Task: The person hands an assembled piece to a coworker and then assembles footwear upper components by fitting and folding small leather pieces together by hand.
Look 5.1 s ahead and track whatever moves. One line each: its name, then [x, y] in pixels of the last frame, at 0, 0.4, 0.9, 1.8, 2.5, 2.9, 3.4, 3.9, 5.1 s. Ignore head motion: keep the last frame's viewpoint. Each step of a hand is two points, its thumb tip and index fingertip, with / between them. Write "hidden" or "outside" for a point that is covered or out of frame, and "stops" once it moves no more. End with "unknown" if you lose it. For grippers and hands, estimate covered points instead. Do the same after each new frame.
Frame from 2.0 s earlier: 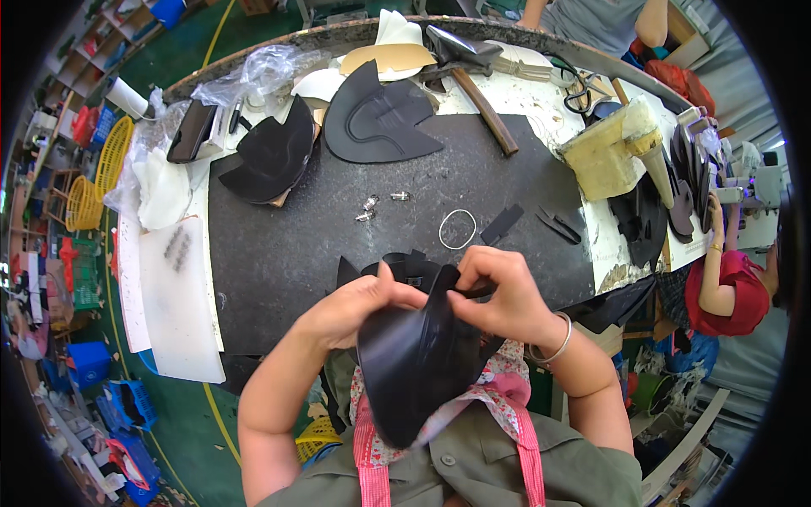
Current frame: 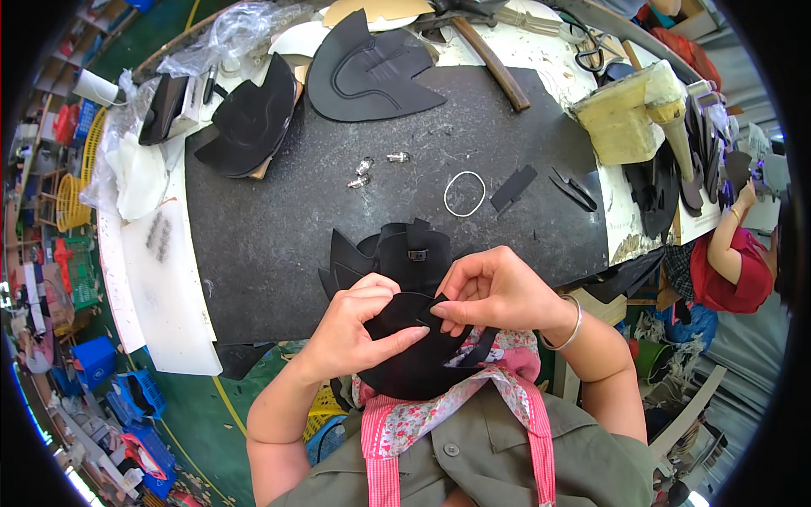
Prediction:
black leather shoe upper: [412, 351] [419, 324] [421, 307] [427, 285] [427, 314] [430, 324] [436, 337] [428, 333] [429, 336]
small metal buckle: [364, 166] [364, 166] [421, 219] [466, 334] [433, 270] [437, 285] [437, 305] [428, 291] hidden
small black strap: [435, 308] [444, 266] hidden hidden hidden [427, 262] [434, 282] [433, 278] hidden
left hand: [422, 334]/[406, 319] [390, 254]/[383, 227] [397, 230]/[396, 224] [455, 341]/[458, 318] [414, 265]/[406, 260] [425, 291]/[409, 274] [432, 308]/[411, 293] [416, 298]/[400, 272] [423, 333]/[408, 325]
right hand: [438, 313]/[448, 309] [446, 275]/[453, 248] [437, 246]/[439, 230] [464, 327]/[470, 309] [451, 275]/[442, 268] [449, 285]/[455, 265] [448, 301]/[458, 286] [444, 288]/[454, 279] [450, 318]/[457, 308]

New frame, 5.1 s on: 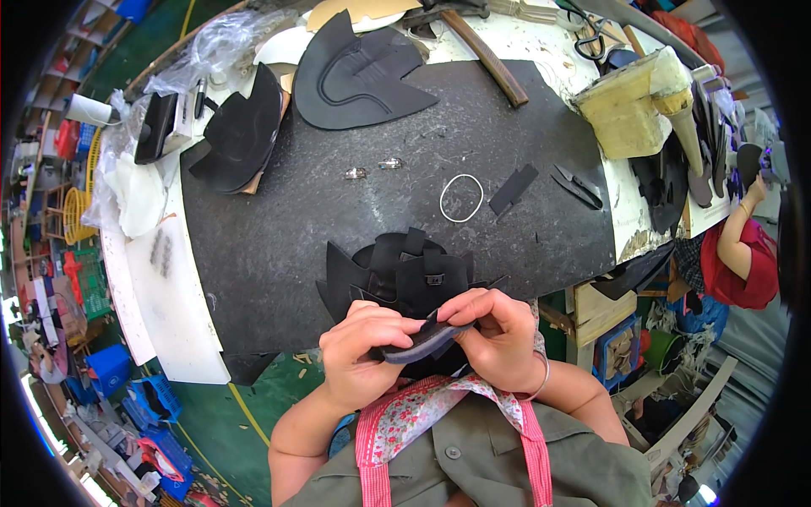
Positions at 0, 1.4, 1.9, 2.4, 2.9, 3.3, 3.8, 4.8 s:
black leather shoe upper: [424, 349] [427, 315] hidden hidden hidden hidden hidden hidden
black leather shoe upper: [241, 137] [285, 141] [416, 300] [414, 308] [416, 298] [430, 273] [437, 281] [423, 346]
small black strap: [513, 189] [538, 196] [468, 264] [458, 260] [457, 247] hidden hidden [457, 279]
left hand: [421, 344]/[404, 338] [279, 244]/[282, 223] [407, 368]/[421, 353] [419, 369]/[419, 365] [417, 364]/[429, 355] [454, 341]/[444, 331] [450, 242]/[413, 211] [443, 309]/[389, 301]
right hand: [448, 327]/[454, 319] [526, 197]/[533, 190] [456, 272]/[460, 264] [447, 262]/[454, 257] [448, 254]/[455, 245] [472, 221]/[475, 215] [467, 244]/[470, 236] [451, 290]/[458, 279]

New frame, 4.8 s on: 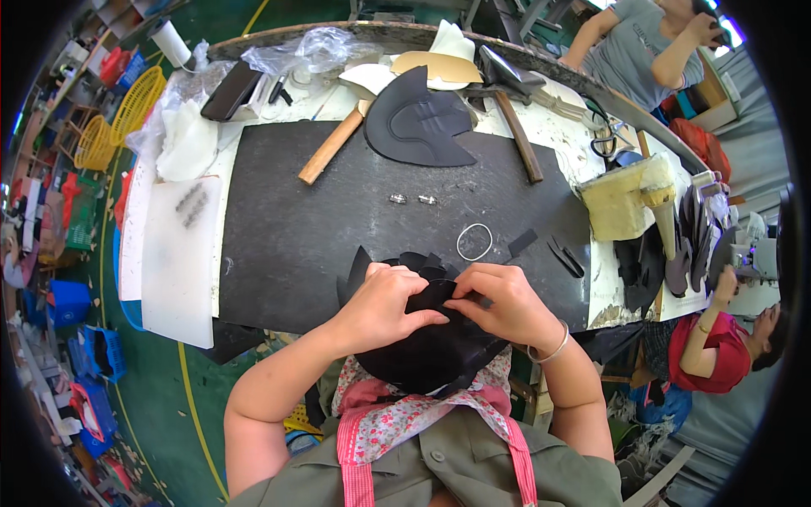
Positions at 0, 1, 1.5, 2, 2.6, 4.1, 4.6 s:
black leather shoe upper: [424, 345] [398, 342] [411, 339] [423, 365] [425, 362] [421, 299] [419, 311]
small metal buckle: [427, 200] [427, 200] [427, 200] [427, 200] [427, 200] [438, 326] [442, 351]
small black strap: [464, 297] [464, 317] [465, 325] [446, 326] [441, 324] hidden hidden
left hand: [444, 322]/[401, 304] [452, 332]/[454, 312] [333, 283]/[350, 246] [417, 350]/[401, 332] [421, 345]/[409, 330] [431, 340]/[437, 312] [428, 359]/[435, 337]
right hand: [454, 307]/[463, 298] [457, 323]/[458, 316] [460, 333]/[464, 326] [455, 327]/[461, 327] [451, 319]/[459, 323] [442, 326]/[434, 330] [438, 349]/[436, 356]

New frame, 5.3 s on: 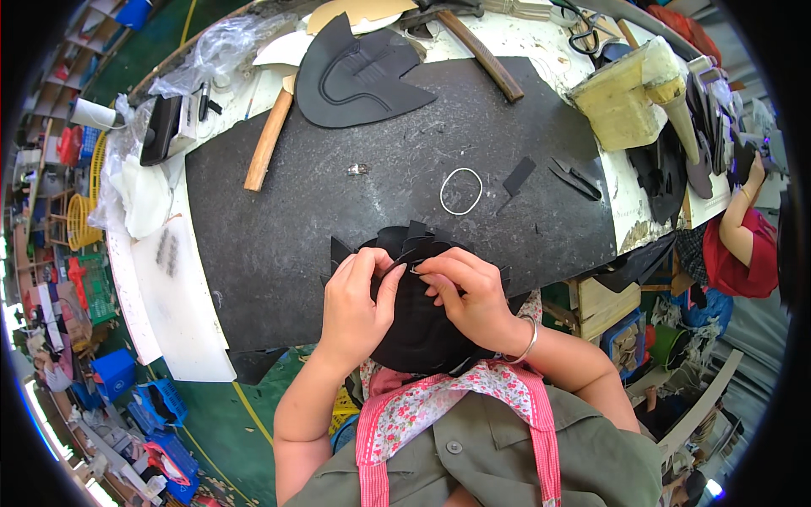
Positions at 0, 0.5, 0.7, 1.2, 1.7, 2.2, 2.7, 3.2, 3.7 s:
black leather shoe upper: [418, 327] [424, 334] [431, 342] [430, 347] [435, 347] [439, 335] [429, 318] [429, 318] hidden
black leather shoe upper: [357, 79] [357, 79] [357, 79] [357, 79] [357, 79] [357, 79] [366, 77] [368, 74] [419, 295]
small metal buckle: [416, 270] [422, 291] [434, 301] [433, 310] [434, 311] [432, 288] [426, 283] [426, 283] hidden
small black strap: [518, 176] [518, 176] [518, 176] [518, 176] [518, 176] [518, 176] [518, 183] [570, 172] [515, 232]
left hand: [397, 268]/[386, 265] [415, 293]/[396, 281] [425, 311]/[407, 290] [429, 320]/[412, 283] [435, 322]/[416, 292] [430, 298]/[406, 273] [343, 89]/[299, 67] [355, 91]/[350, 68] [361, 326]/[361, 273]
right hand: [438, 276]/[423, 269] [438, 283]/[455, 261] [436, 301]/[446, 279] [444, 312]/[449, 295] [445, 307]/[456, 297] [454, 274]/[466, 266] [525, 186]/[527, 174] [542, 176]/[557, 160] [492, 240]/[507, 224]

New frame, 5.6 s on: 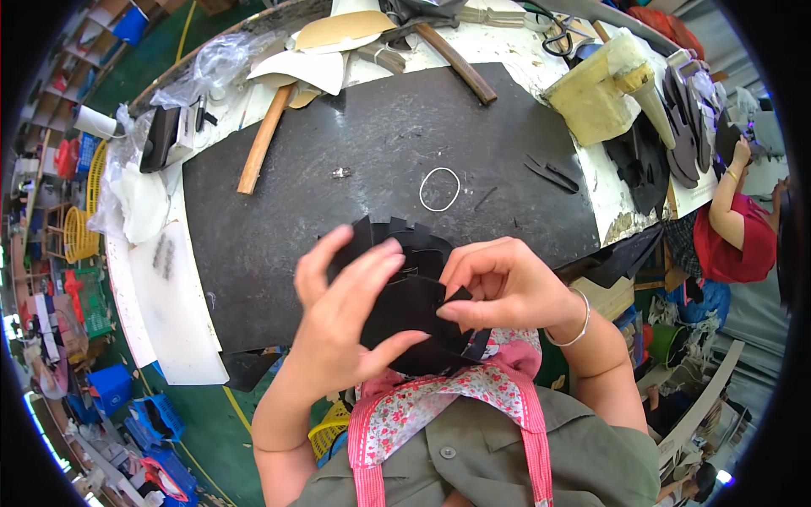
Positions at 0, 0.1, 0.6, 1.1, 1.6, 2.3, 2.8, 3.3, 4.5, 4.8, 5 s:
black leather shoe upper: [412, 317] [415, 339] [401, 348] [409, 350] [407, 350] [390, 349] [397, 349] [407, 335] [416, 307] [410, 301] [405, 297]
small black strap: [457, 299] [449, 315] [427, 312] [437, 314] [435, 312] [411, 310] [417, 302] [418, 284] hidden hidden hidden
left hand: [411, 330]/[397, 263] [415, 342]/[408, 289] [419, 340]/[416, 316] [428, 343]/[420, 318] [427, 344]/[417, 322] [409, 333]/[411, 309] [412, 333]/[413, 310] [411, 331]/[409, 306] [405, 296]/[370, 284] [392, 270]/[347, 249] [379, 266]/[338, 236]
right hand: [447, 316]/[455, 305] [446, 326]/[454, 317] [427, 290]/[435, 296] [446, 310]/[456, 302] [448, 313]/[459, 303] [440, 346]/[448, 311] [435, 310]/[440, 297] [427, 287]/[436, 284] [386, 229]/[386, 214] [350, 179]/[352, 172] [352, 186]/[353, 180]

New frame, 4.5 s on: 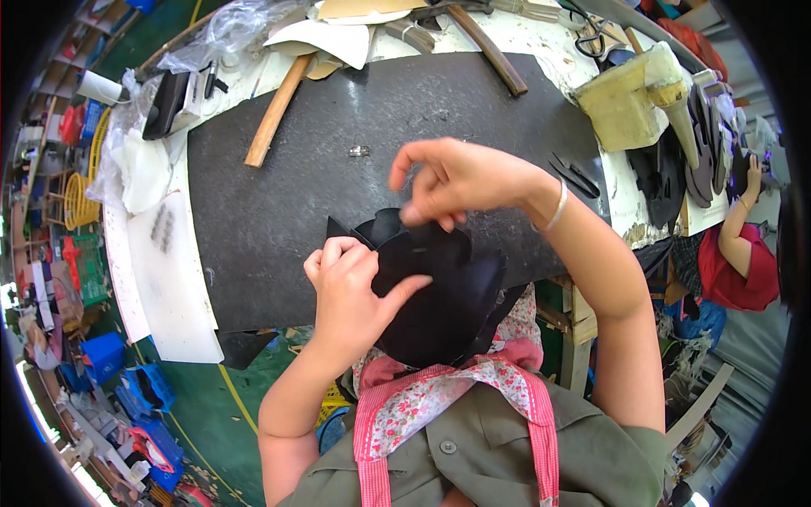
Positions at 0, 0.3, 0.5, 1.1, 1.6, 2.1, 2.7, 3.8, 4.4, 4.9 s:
black leather shoe upper: [433, 302] [431, 298] [430, 295] [413, 273] [419, 307] [425, 314] [427, 330] [439, 321] [438, 320] [430, 304]
small metal buckle: [359, 151] [357, 147] [356, 153] [451, 311] [415, 242] [418, 254] hidden hidden hidden hidden
left hand: [419, 286]/[383, 270] [407, 258]/[363, 232] [395, 252]/[355, 217] [441, 316]/[438, 298] [385, 244]/[366, 227] [406, 259]/[387, 253] [426, 291]/[406, 267] [422, 290]/[411, 265] [440, 283]/[433, 262] [439, 274]/[432, 251]
right hand: [407, 215]/[408, 200] [370, 158]/[373, 151] [373, 167]/[375, 160] [452, 315]/[442, 308] [431, 257]/[423, 247] [426, 265]/[436, 238] [440, 278]/[450, 266] [440, 282]/[450, 268] [455, 277]/[465, 266] [451, 266]/[462, 254]

